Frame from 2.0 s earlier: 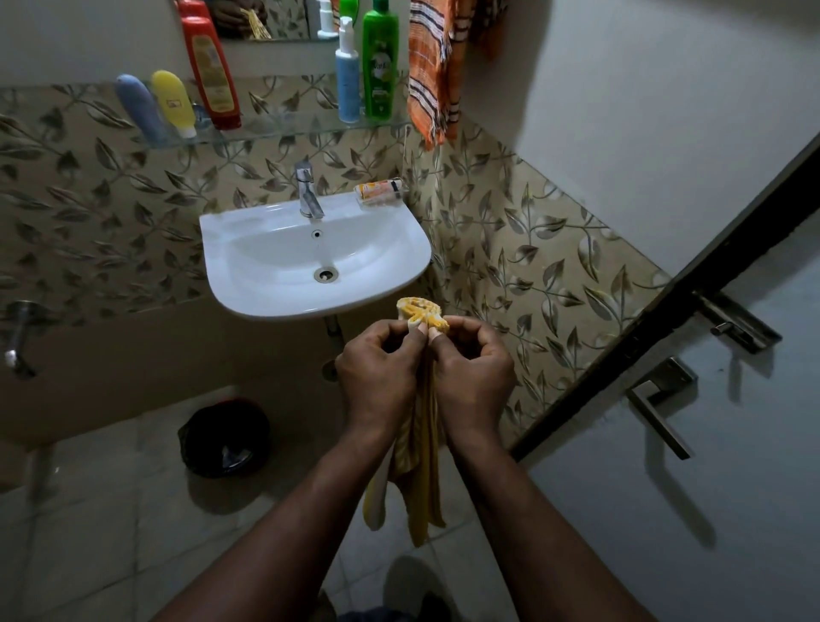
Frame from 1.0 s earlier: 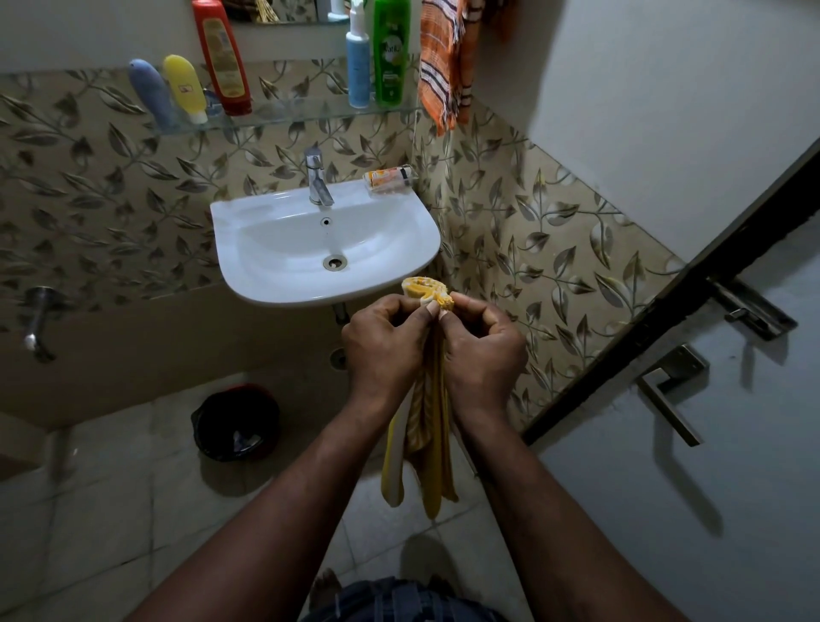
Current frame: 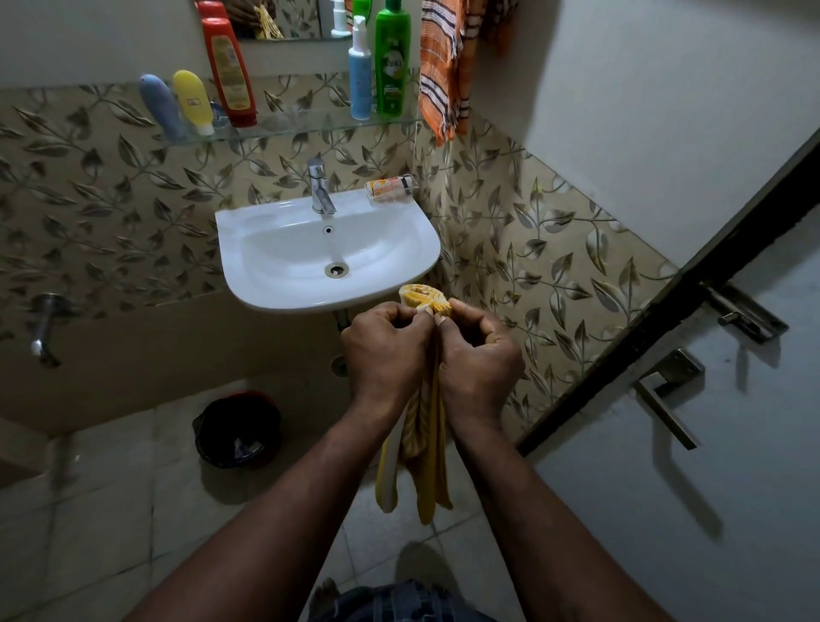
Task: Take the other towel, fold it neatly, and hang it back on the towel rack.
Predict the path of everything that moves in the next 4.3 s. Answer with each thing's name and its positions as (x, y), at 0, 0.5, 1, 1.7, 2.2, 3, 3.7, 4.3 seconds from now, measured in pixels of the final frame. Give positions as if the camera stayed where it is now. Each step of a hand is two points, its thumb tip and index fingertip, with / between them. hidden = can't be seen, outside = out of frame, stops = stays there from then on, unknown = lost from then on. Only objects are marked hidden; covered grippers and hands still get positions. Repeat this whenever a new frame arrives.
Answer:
yellow and white striped towel: (423, 408) (426, 407) (424, 380) (413, 375) (410, 386) (386, 370) (373, 354) (346, 328)
left hand: (425, 308)/(429, 321) (425, 308)/(430, 320) (420, 289)/(426, 298) (426, 282)/(420, 278) (438, 298)/(419, 292) (381, 278)/(378, 280) (338, 270)/(339, 279) (326, 222)/(327, 229)
right hand: (447, 317)/(453, 303) (445, 318)/(449, 303) (444, 304)/(448, 292) (454, 318)/(442, 285) (464, 311)/(449, 292) (483, 320)/(473, 317) (458, 302)/(448, 288) (437, 274)/(425, 280)

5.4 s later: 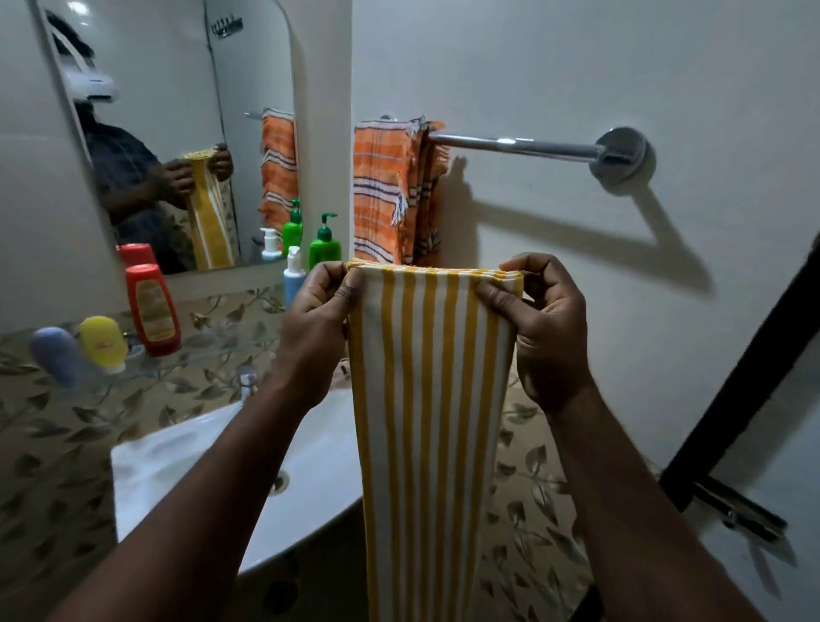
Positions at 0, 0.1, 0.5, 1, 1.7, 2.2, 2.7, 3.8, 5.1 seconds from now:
yellow and white striped towel: (428, 442) (438, 395) (435, 316) (464, 274) (440, 277) (456, 286) (439, 279) (473, 300) (471, 257)
left hand: (352, 277)/(363, 279) (383, 262)/(386, 257) (390, 208)/(401, 196) (471, 129)/(453, 132) (474, 138)/(460, 123) (446, 146)/(436, 147) (450, 147)/(468, 147) (458, 182)/(463, 189) (466, 106)/(469, 110)
right hand: (483, 291)/(503, 278) (494, 250)/(515, 237) (523, 158)/(552, 140) (549, 96)/(581, 61) (458, 176)/(508, 177) (486, 139)/(499, 153) (497, 143)/(520, 167) (497, 140)/(529, 153) (552, 91)/(581, 101)

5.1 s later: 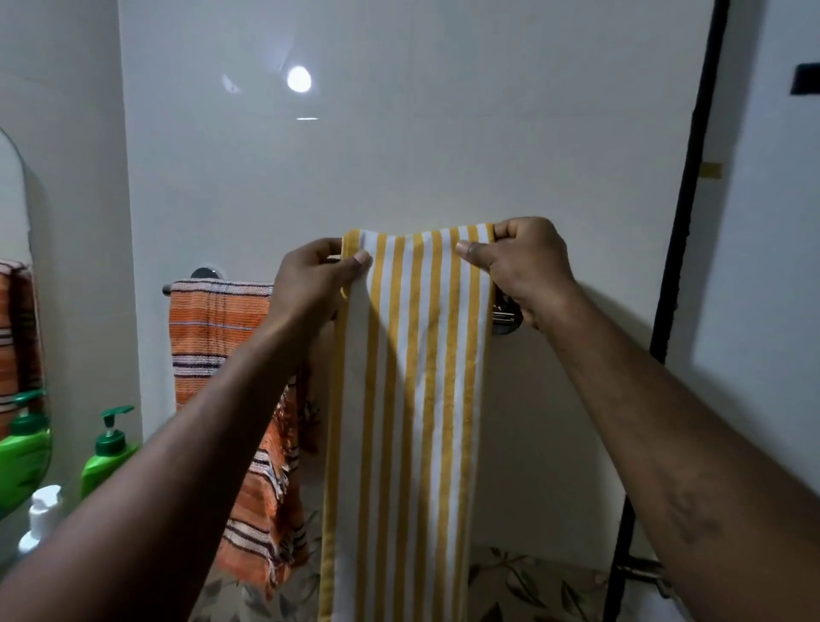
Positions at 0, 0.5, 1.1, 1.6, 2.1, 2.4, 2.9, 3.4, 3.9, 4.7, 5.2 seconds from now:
yellow and white striped towel: (406, 417) (388, 445) (399, 458) (398, 456) (396, 445) (402, 440) (406, 457) (396, 430) (404, 440) (403, 441) (408, 434)
left hand: (366, 256)/(365, 258) (362, 283)/(366, 285) (359, 310)/(328, 284) (352, 325)/(360, 323) (365, 290)/(337, 289) (357, 332)/(331, 330) (360, 307)/(363, 308) (372, 311)/(341, 281) (376, 349)/(332, 292) (428, 348)/(423, 283) (402, 376)/(370, 318)
right hand: (455, 248)/(475, 255) (445, 274)/(480, 260) (434, 368)/(448, 362) (455, 300)/(480, 308) (471, 281)/(493, 297) (443, 355)/(462, 351) (464, 294)/(494, 287) (466, 300)/(471, 294) (454, 303)/(451, 293) (423, 320)/(428, 281) (463, 362)/(485, 338)

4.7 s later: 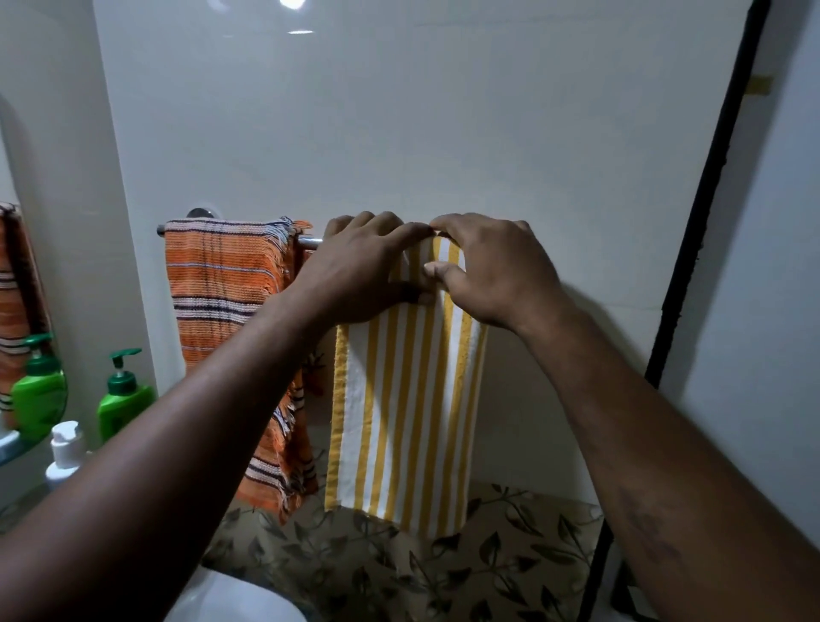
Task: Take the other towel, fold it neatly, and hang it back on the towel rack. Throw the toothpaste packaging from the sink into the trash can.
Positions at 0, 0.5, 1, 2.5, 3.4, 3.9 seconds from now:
yellow and white striped towel: (405, 382) (409, 375) (417, 346) hidden hidden hidden
clear and orange toothpaste packaging: hidden hidden (153, 597) (135, 578) outside hidden
left hand: (431, 289)/(427, 221) (404, 317)/(371, 257) (387, 500)/(385, 500) (121, 621)/outside outside unknown
right hand: (426, 259)/(432, 218) (467, 302)/(492, 276) (428, 513)/(428, 514) (154, 604)/(163, 573) outside unknown

